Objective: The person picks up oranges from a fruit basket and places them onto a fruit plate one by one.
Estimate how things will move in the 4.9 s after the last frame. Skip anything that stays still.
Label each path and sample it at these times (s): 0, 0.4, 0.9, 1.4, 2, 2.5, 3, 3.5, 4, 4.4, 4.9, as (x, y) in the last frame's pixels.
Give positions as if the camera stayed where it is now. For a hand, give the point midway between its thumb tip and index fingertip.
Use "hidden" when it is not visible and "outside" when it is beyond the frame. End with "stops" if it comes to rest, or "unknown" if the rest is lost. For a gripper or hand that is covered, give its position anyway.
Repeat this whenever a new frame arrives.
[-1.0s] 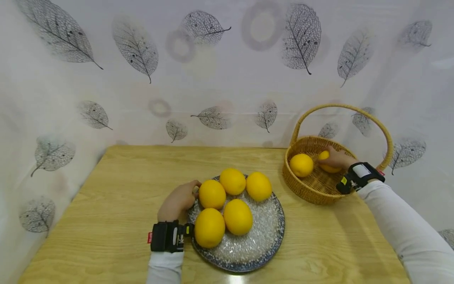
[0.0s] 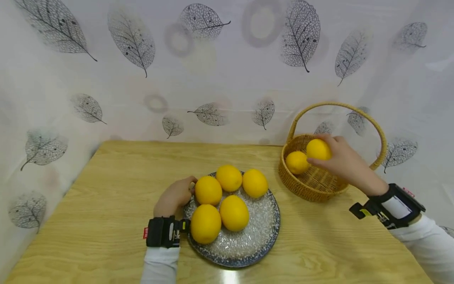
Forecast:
large orange: (319, 151) (296, 165) (268, 196) (263, 212) stops
right hand: (310, 148) (286, 164) (258, 199) (252, 212) (253, 213) (252, 215) (262, 180) (291, 148) (288, 160) (288, 160) (284, 157)

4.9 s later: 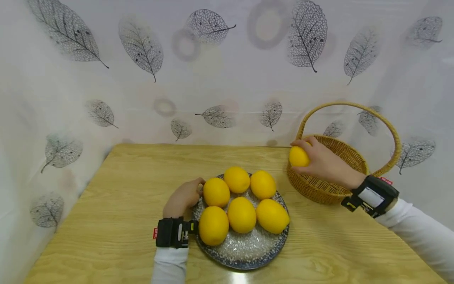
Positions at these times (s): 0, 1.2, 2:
round orange: (300, 157) (239, 242) (243, 244)
right hand: (291, 158) (237, 251) (240, 258)

